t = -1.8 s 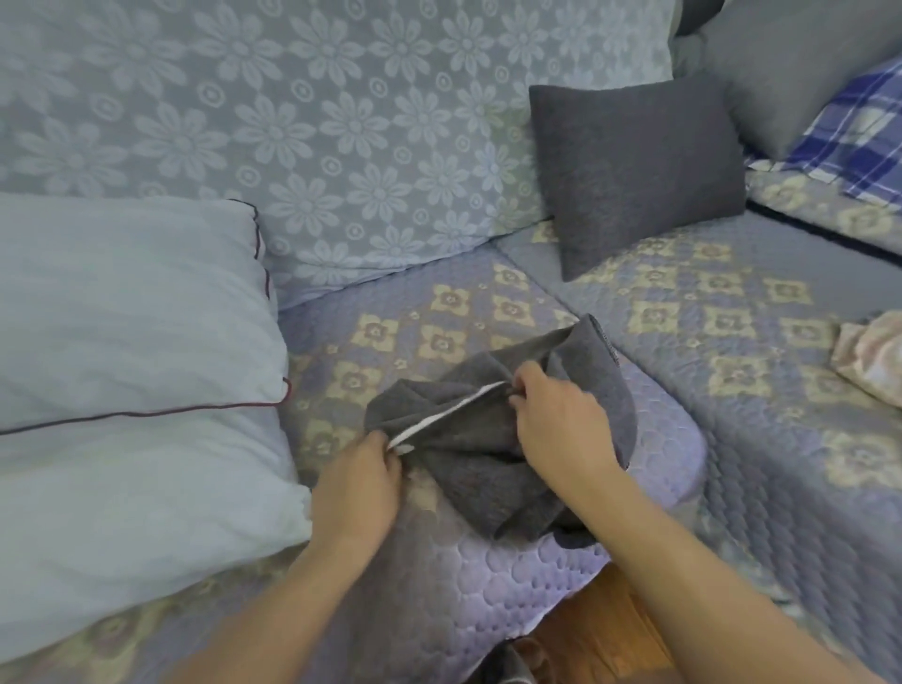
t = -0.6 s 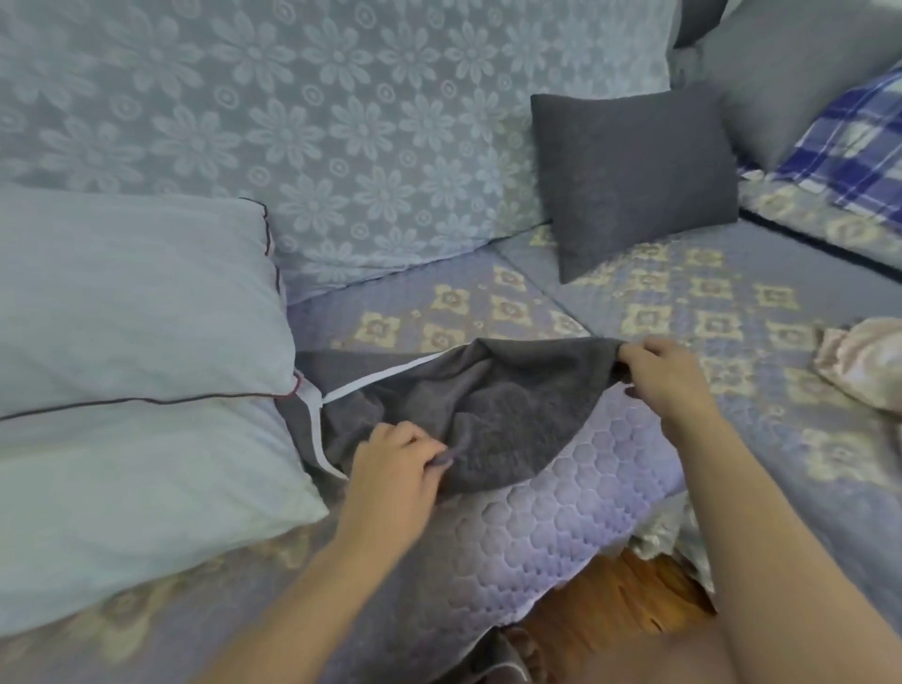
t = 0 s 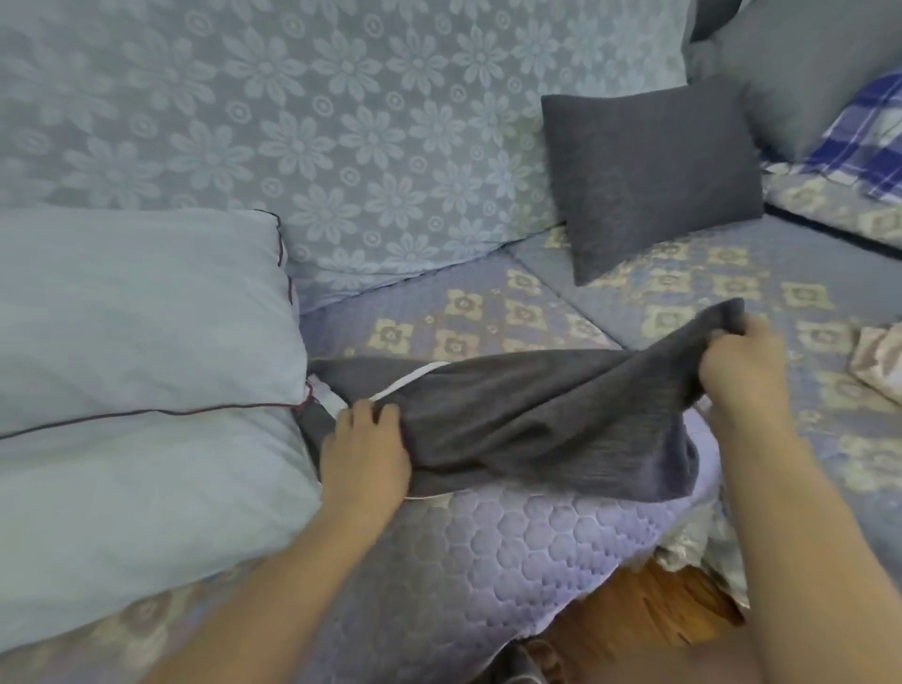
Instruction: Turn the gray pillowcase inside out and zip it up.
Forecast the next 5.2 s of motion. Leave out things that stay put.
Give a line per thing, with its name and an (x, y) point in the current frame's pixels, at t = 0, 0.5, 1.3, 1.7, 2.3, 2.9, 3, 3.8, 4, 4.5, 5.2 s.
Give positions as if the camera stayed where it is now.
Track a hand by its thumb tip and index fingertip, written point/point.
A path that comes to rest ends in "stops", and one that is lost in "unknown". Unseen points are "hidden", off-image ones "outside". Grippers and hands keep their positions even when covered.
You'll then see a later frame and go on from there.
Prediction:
gray zippered pillowcase: (536, 419) (562, 417) (579, 421) (581, 424) (331, 231) (313, 119) (341, 156) (365, 401) (430, 169) (573, 18) (472, 478)
left hand: (395, 446)/(389, 421) (344, 417)/(350, 416) (389, 386)/(427, 385) (420, 427)/(417, 382) outside (238, 8)/(175, 84) (201, 59)/(158, 121) (212, 39)/(274, 119) outside outside (481, 371)/(456, 360)
right hand: (711, 337)/(698, 316) (468, 430)/(472, 372) (411, 440)/(410, 388) (439, 381)/(440, 373) outside outside outside (503, 322)/(522, 349) outside outside (614, 163)/(559, 246)

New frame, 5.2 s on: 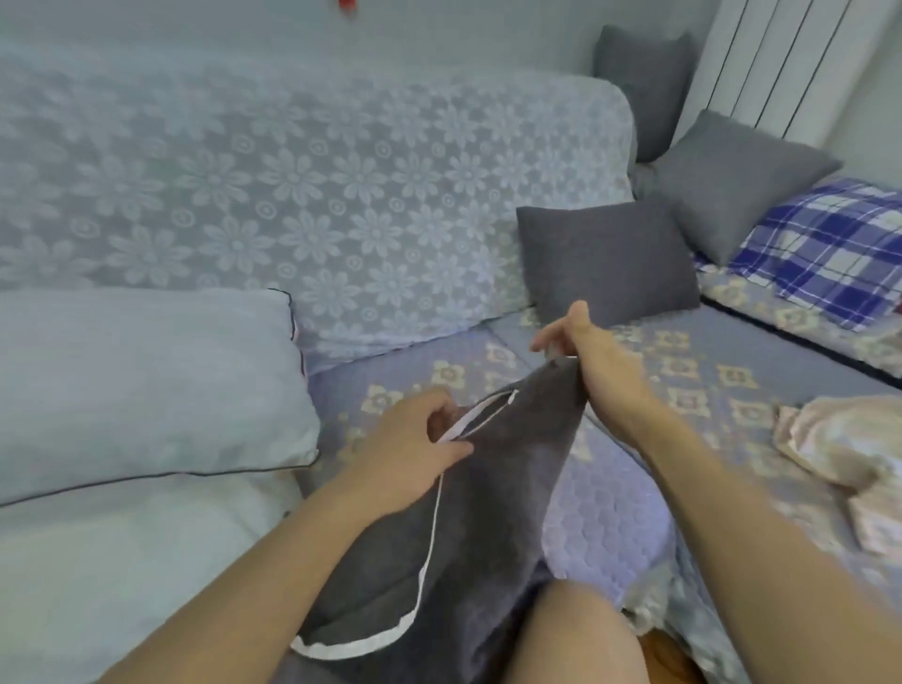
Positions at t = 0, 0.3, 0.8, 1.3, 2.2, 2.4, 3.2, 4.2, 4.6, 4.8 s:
gray zippered pillowcase: (465, 536) (442, 586) (432, 592) (447, 590) (455, 597) (451, 597) (466, 538) (491, 487) (422, 471) (460, 368)
left hand: (472, 447)/(454, 438) (373, 492)/(380, 484) (407, 472)/(401, 458) (405, 473)/(410, 465) (421, 498)/(429, 488) (417, 489)/(426, 491) (392, 467)/(399, 474) (351, 447)/(354, 467) (262, 384)/(267, 395) (320, 246)/(327, 250)
right hand: (569, 300)/(532, 352) (502, 407)/(469, 427) (455, 464)/(452, 447) (461, 453)/(444, 455) (441, 479)/(429, 483) (441, 480)/(427, 479) (615, 381)/(611, 377) (588, 385)/(580, 387) (590, 409)/(595, 424) (662, 266)/(643, 277)

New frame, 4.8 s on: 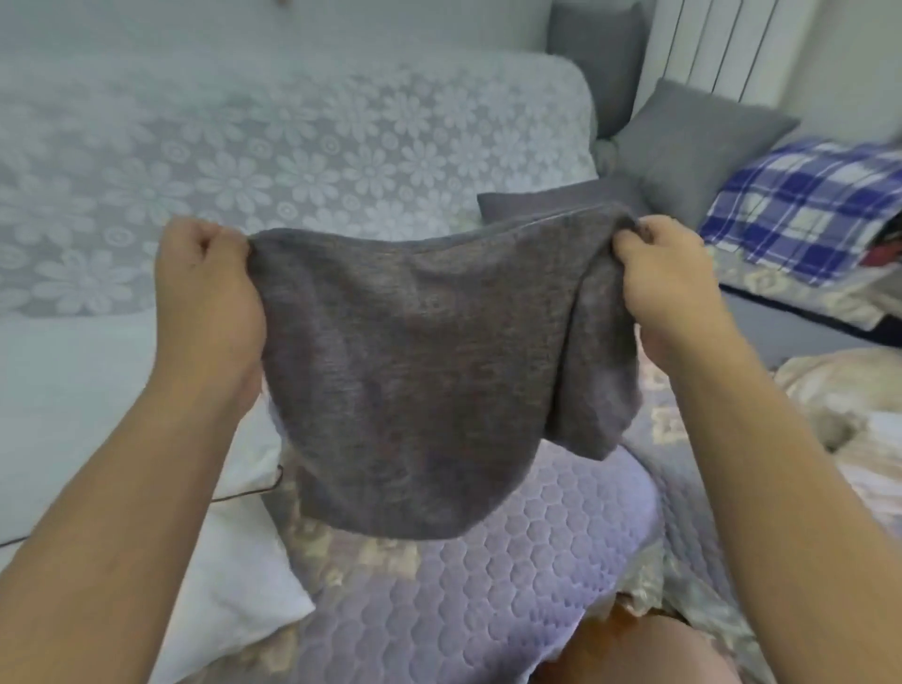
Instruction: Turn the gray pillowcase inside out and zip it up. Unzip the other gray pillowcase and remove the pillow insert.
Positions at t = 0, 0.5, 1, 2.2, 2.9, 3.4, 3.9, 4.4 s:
gray zippered pillowcase: (437, 360) (618, 375) (864, 393) stops
gray zippered pillowcase: (557, 200) (557, 200) (557, 200) (522, 268) (495, 459) (494, 480) (468, 499) (465, 483)
left hand: (237, 240)/(239, 244) (636, 396)/(662, 400) (555, 451)/(561, 438) (423, 418)/(418, 426) (381, 498)/(396, 501) (370, 560)/(370, 561) (385, 576)/(383, 550) (290, 555)/(298, 546)
right hand: (621, 232)/(602, 245) (794, 328)/(757, 290) (844, 484)/(849, 466) (550, 293)/(554, 319) (494, 541)/(464, 503) (415, 572)/(425, 574) (398, 563)/(399, 594) (580, 483)/(578, 501)

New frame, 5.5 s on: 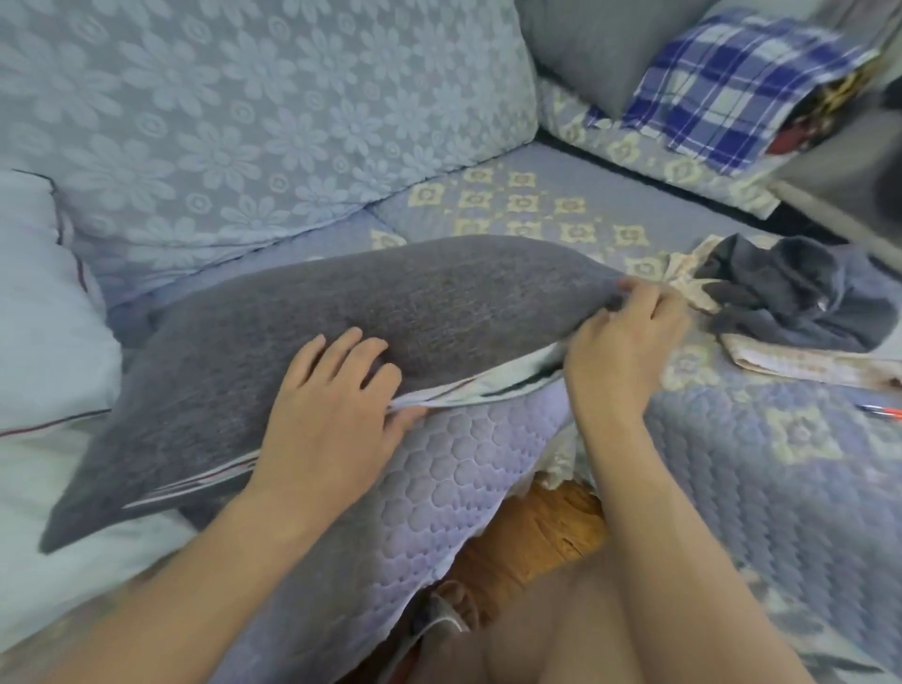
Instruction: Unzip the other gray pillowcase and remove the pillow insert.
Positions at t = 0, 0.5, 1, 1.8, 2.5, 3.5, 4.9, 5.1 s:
gray zippered pillowcase: (388, 331) (381, 353) (379, 325) (397, 297) (413, 276) (422, 296) (325, 266) (475, 230)
white pillow insert with red piping: (486, 384) (486, 384) (486, 384) (397, 382) (401, 390) (398, 436) (259, 481) (35, 319)
left hand: (398, 401)/(381, 384) (108, 533)/(32, 517) (183, 512)/(163, 463) (125, 368)/(138, 404) (125, 346)/(146, 333) (156, 401)/(166, 408) (235, 318)/(179, 322) (11, 150)/outside
right hand: (611, 319)/(618, 295) (265, 476)/(236, 431) (246, 362)/(240, 356) (284, 409)/(257, 405) (471, 342)/(471, 346) (244, 535)/(205, 429) (247, 219)/(272, 225) (525, 106)/(533, 107)

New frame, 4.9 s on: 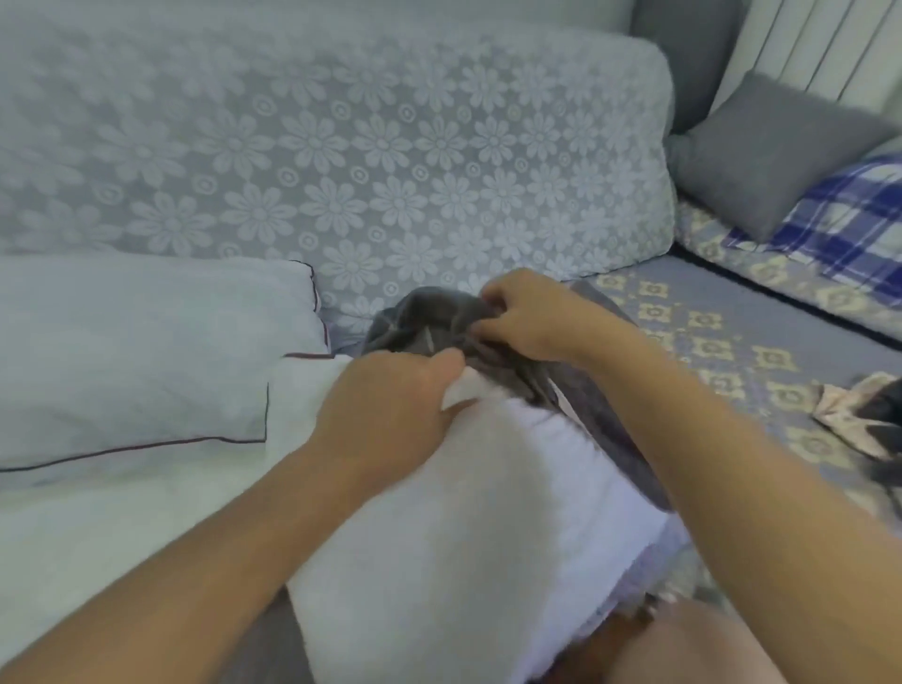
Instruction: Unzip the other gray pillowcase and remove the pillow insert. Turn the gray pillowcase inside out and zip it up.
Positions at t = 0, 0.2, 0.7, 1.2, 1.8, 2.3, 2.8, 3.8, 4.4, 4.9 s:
gray zippered pillowcase: (521, 360) (634, 342) (582, 356) (627, 417) (634, 445) (729, 430) (652, 397) (514, 480) (448, 501) (419, 573)
white pillow insert with red piping: (465, 515) (398, 381) (336, 383) (326, 428) (352, 399) (504, 370) (473, 374) (494, 366) stops
left hand: (468, 391)/(435, 388) (398, 283)/(406, 269) (481, 339)/(450, 263) (350, 349)/(309, 360) (402, 287)/(372, 311) (508, 378)/(486, 329) (406, 382)/(382, 371) (480, 509)/(492, 461) (367, 498)/(399, 500) (371, 519)/(363, 462)
right hand: (476, 320)/(490, 325) (696, 253)/(702, 253) (657, 295)/(644, 284) (710, 404)/(718, 406) (628, 458)/(631, 428) (726, 410)/(728, 389) (616, 382)/(621, 364) (604, 387)/(583, 396) (426, 514)/(437, 467) (339, 476)/(328, 480)

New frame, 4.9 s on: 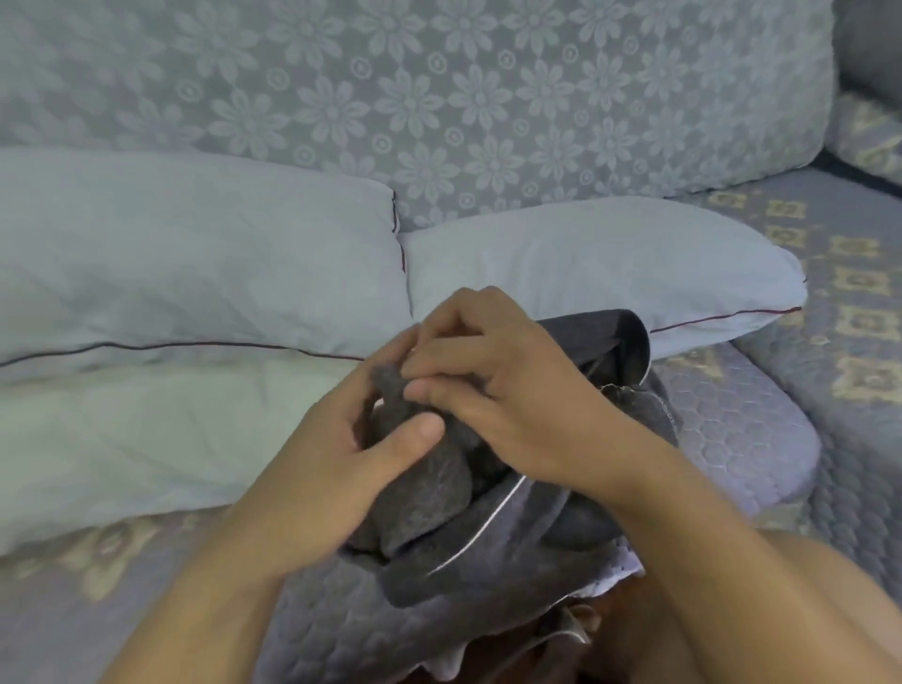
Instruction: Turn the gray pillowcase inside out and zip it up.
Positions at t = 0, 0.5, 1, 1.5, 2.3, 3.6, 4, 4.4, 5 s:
gray zippered pillowcase: (493, 479) (481, 469) (473, 486) (506, 1) (571, 360) (584, 384) (587, 388) (579, 392) (574, 391)
left hand: (444, 421)/(437, 364) (297, 381)/(319, 392) (289, 397)/(306, 396) outside (498, 584)/(473, 552) (399, 429)/(423, 430) (371, 427)/(384, 462) (399, 502)/(384, 553) (407, 531)/(393, 544)
right hand: (412, 372)/(400, 375) (653, 511)/(640, 536) (553, 372)/(540, 374) unknown

